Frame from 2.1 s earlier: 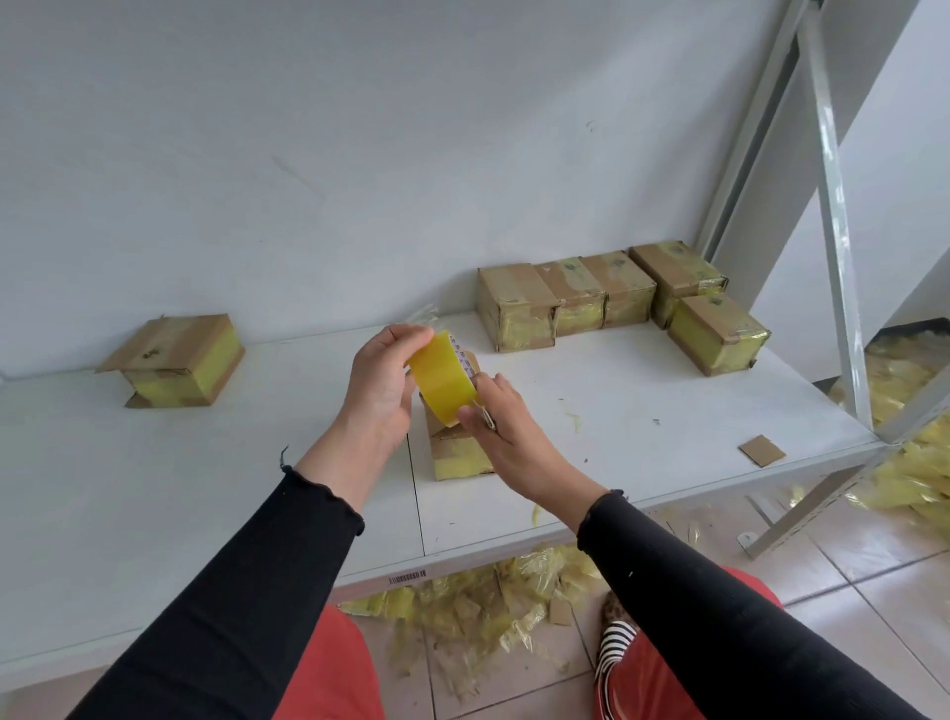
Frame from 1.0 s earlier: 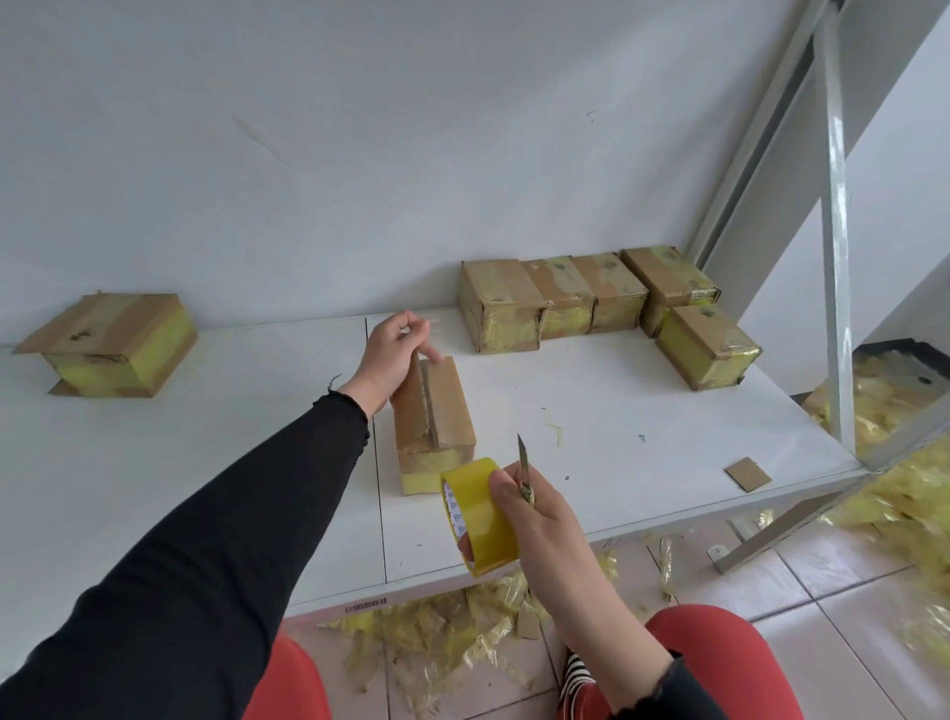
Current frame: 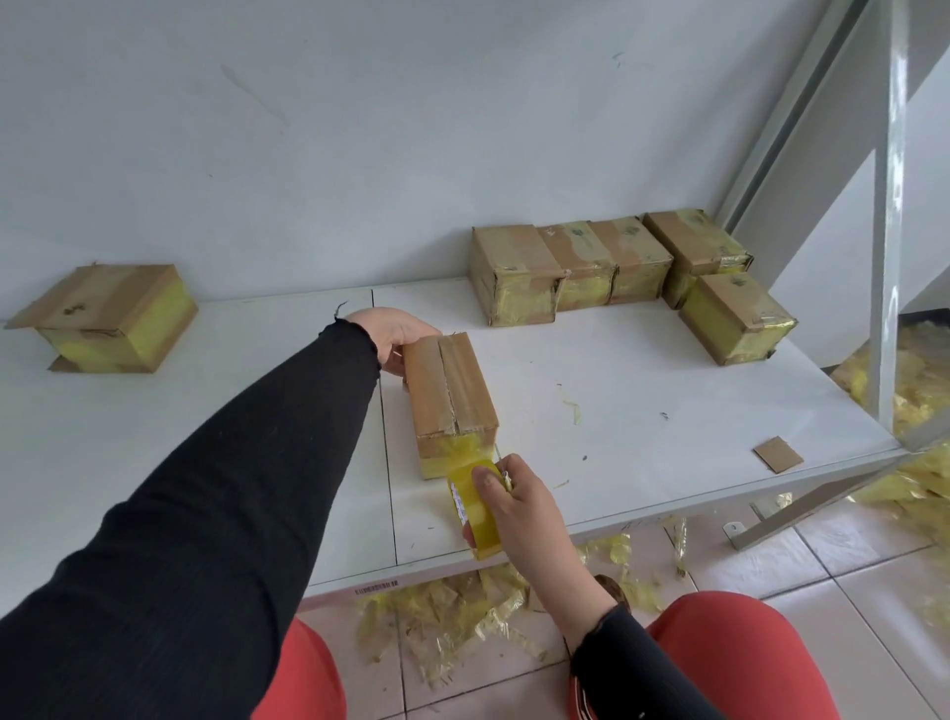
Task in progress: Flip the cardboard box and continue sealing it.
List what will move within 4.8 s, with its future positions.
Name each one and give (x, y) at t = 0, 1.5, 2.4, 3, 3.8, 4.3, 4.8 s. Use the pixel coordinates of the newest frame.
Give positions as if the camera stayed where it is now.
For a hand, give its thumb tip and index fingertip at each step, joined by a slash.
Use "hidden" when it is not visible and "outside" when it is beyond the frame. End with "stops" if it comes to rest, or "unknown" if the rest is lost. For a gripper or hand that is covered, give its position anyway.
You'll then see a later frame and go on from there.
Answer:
yellow tape roll: (477, 508) (460, 498) (510, 395) (475, 339) (494, 386) (448, 349) (483, 484)
utility knife: (505, 475) (487, 473) (566, 397) (530, 330) (550, 394) (493, 348) (508, 433)
left hand: (445, 359)/(434, 359) (494, 343)/(450, 307) (446, 339)/(420, 365) (456, 397)/(433, 289) (436, 352)/(435, 363) (398, 349)/(433, 346) (402, 343)/(434, 329)
right hand: (477, 470)/(484, 486) (464, 473)/(464, 490) (527, 369)/(512, 368) (498, 325)/(487, 353) (517, 360)/(497, 380) (470, 356)/(462, 371) (488, 440)/(494, 468)

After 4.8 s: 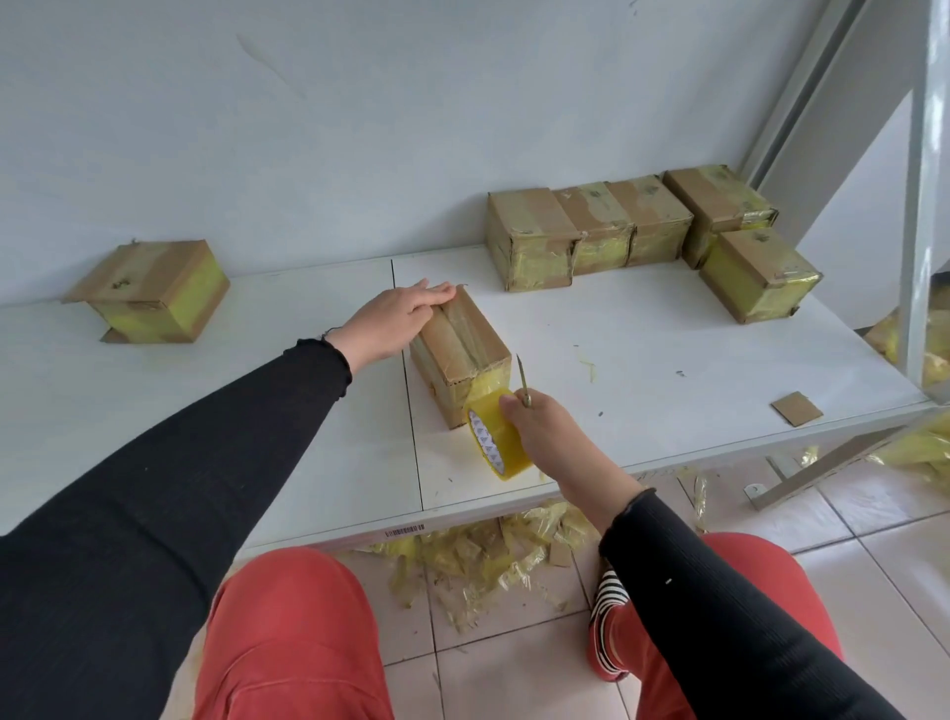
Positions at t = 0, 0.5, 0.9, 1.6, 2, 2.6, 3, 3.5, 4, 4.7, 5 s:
yellow tape roll: (500, 434) (501, 435) (505, 432) (473, 297) (480, 362) (510, 424) (472, 335) (509, 463) (468, 444) (462, 465) (461, 467)
utility knife: (524, 386) (524, 411) (536, 398) (534, 306) (530, 326) (561, 420) (514, 354) (544, 425) (498, 431) (508, 430) (494, 405)
small taped cardboard box: (460, 356) (469, 364) (459, 354) (472, 380) (466, 375) (470, 355) (465, 376) (470, 360) (469, 344) (468, 335) (468, 335)
left hand: (421, 306)/(452, 293) (500, 323)/(473, 280) (459, 407)/(441, 329) (475, 368)/(463, 296) (463, 378)/(444, 275) (462, 346)/(463, 307) (425, 322)/(456, 312) (449, 317)/(469, 304) (532, 328)/(503, 273) (463, 400)/(451, 413) (460, 405)/(465, 419)
right hand: (505, 393)/(511, 419) (505, 397)/(518, 434) (507, 389)/(519, 423) (495, 280)/(488, 308) (494, 331)/(486, 355) (525, 378)/(509, 412) (484, 344)/(464, 342) (519, 425)/(527, 456) (475, 426)/(471, 454) (489, 417)/(482, 444) (499, 386)/(522, 395)

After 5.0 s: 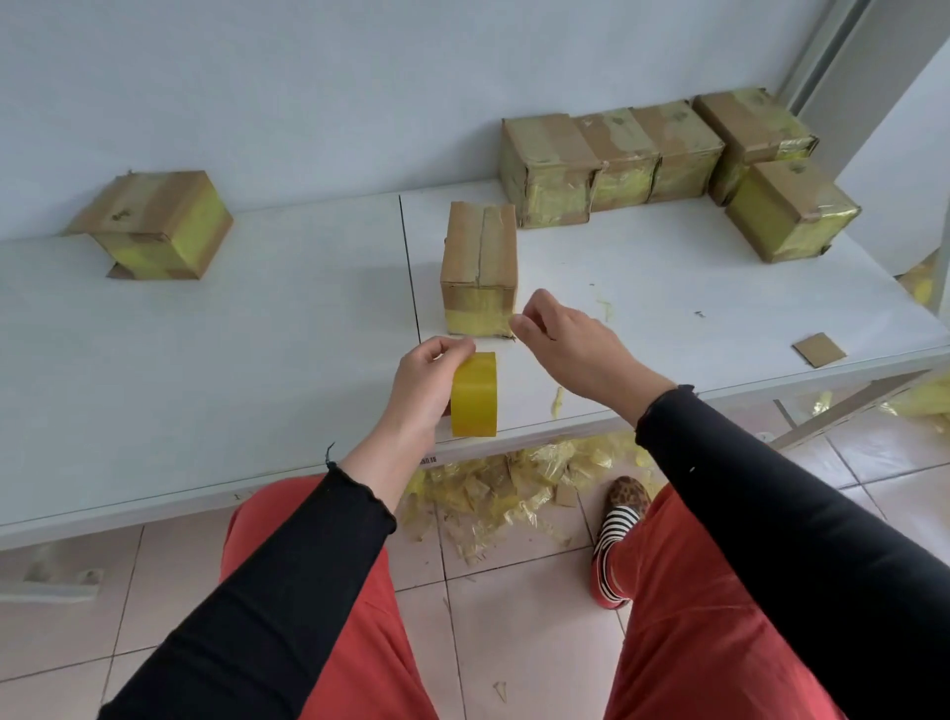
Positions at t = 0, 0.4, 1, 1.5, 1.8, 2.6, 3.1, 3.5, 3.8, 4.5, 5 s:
yellow tape roll: (473, 393) (474, 392) (458, 410) (520, 391) (545, 385) (622, 345) stops
utility knife: (508, 336) (489, 325) (530, 325) (574, 325) (568, 301) (659, 324) stops
small taped cardboard box: (479, 269) (479, 269) (479, 269) (479, 269) (479, 269) (479, 269) (477, 266) (479, 270) (490, 311) (479, 309) (480, 301)
left hand: (472, 339)/(477, 353) (471, 340)/(474, 354) (482, 357)/(477, 369) (536, 352)/(545, 355) (573, 370)/(569, 339) (451, 275)/(461, 252) (473, 308)/(478, 255) (490, 326)/(482, 259) (483, 291)/(493, 276) (450, 292)/(447, 281) (446, 272)/(458, 286)
right hand: (513, 318)/(536, 329) (499, 315)/(521, 324) (526, 300)/(506, 270) (590, 270)/(543, 326) (580, 308)/(572, 331) (569, 272)/(557, 252) (495, 306)/(499, 277) (520, 307)/(506, 268) (532, 268)/(512, 260) (509, 289)/(544, 251) (520, 258)/(539, 254)

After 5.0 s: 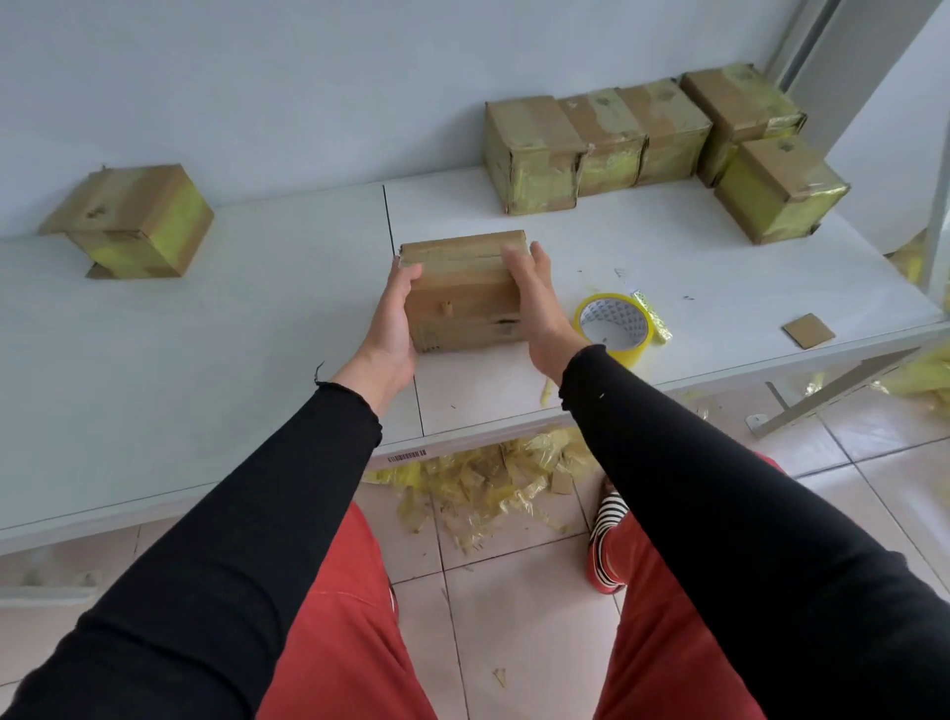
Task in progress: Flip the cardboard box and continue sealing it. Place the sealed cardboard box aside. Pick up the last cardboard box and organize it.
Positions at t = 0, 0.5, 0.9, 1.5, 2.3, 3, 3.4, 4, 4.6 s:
small taped cardboard box: (465, 291) (473, 323) (480, 322) (477, 321) (583, 197) (706, 189) stops
left hand: (428, 261)/(442, 276) (449, 317)/(412, 316) (470, 273)/(446, 265) (487, 311)/(422, 284) (538, 181)/(533, 188) (678, 178)/(659, 170) (671, 184)/(652, 174) (371, 266)/(372, 238) (75, 244)/(33, 222)
right hand: (503, 245)/(524, 241) (474, 264)/(483, 232) (507, 328)/(518, 310) (504, 316)/(512, 309) (608, 226)/(608, 202) (752, 179)/(761, 177) (754, 194)/(770, 169) (446, 250)/(437, 229) (182, 244)/(191, 213)

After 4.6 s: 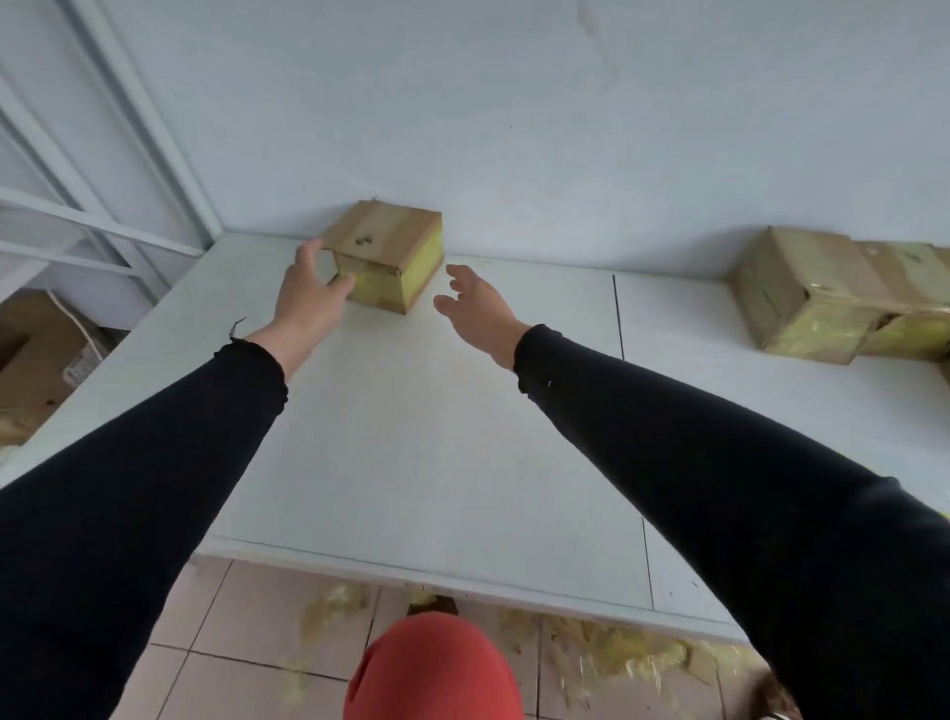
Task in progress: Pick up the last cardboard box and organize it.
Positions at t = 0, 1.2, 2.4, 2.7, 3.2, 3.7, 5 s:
small cardboard box with loose flaps: (383, 255) (664, 454) (695, 481) (703, 483) (711, 494) (723, 491) (761, 504)
left hand: (349, 271)/(320, 241) (656, 413)/(624, 387) (720, 512)/(662, 430) (708, 509)/(666, 434) (726, 492)/(664, 442) (712, 471)/(683, 425) (720, 421)/(659, 402)
right hand: (440, 297)/(451, 267) (741, 532)/(783, 477) (789, 478)/(752, 471) (799, 481)/(770, 463) (767, 497)/(743, 458) (763, 482)/(730, 460) (753, 451)/(738, 440)

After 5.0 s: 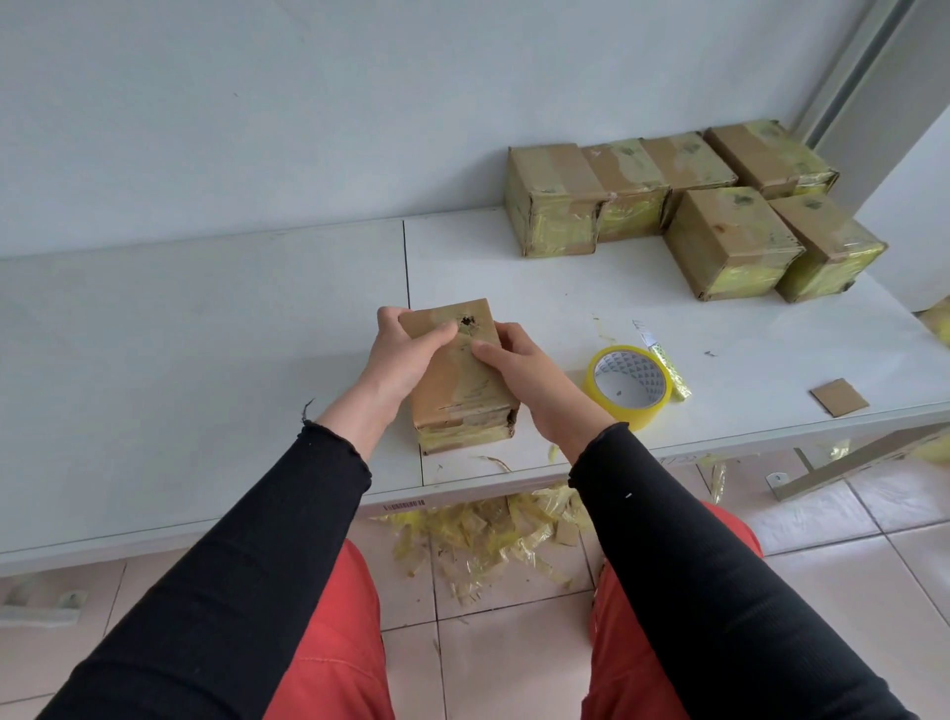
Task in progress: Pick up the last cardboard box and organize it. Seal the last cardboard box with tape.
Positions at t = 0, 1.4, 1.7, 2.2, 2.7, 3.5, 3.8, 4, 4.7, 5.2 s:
yellow tape roll: (628, 386) (617, 416) (597, 422) (465, 351) (477, 357) (492, 393) (510, 440) (521, 484) (503, 450) (494, 446)
utility knife: (665, 364) (633, 342) (595, 320) (543, 338) (529, 378) (575, 500) (573, 484) (570, 482) (546, 455) (529, 462)
small cardboard box with loose flaps: (459, 374) (509, 471) (509, 471) (509, 471) (509, 471) (509, 471) (509, 471) (509, 471) (509, 471) (482, 365)
left hand: (455, 321)/(416, 319) (659, 380)/(646, 368) (643, 372)/(631, 377) (460, 273)/(473, 277) (472, 284)/(478, 302) (474, 321)/(488, 328) (476, 283)/(480, 297) (474, 248)/(473, 265) (463, 258)/(461, 276) (470, 321)/(458, 323)
right hand: (477, 337)/(478, 334) (644, 349)/(630, 351) (613, 330)/(605, 347) (562, 345)/(561, 378) (501, 380)/(514, 401) (543, 449)/(522, 428) (531, 457)/(555, 496) (535, 455)/(556, 496) (521, 432)/(517, 387) (505, 436)/(501, 395)

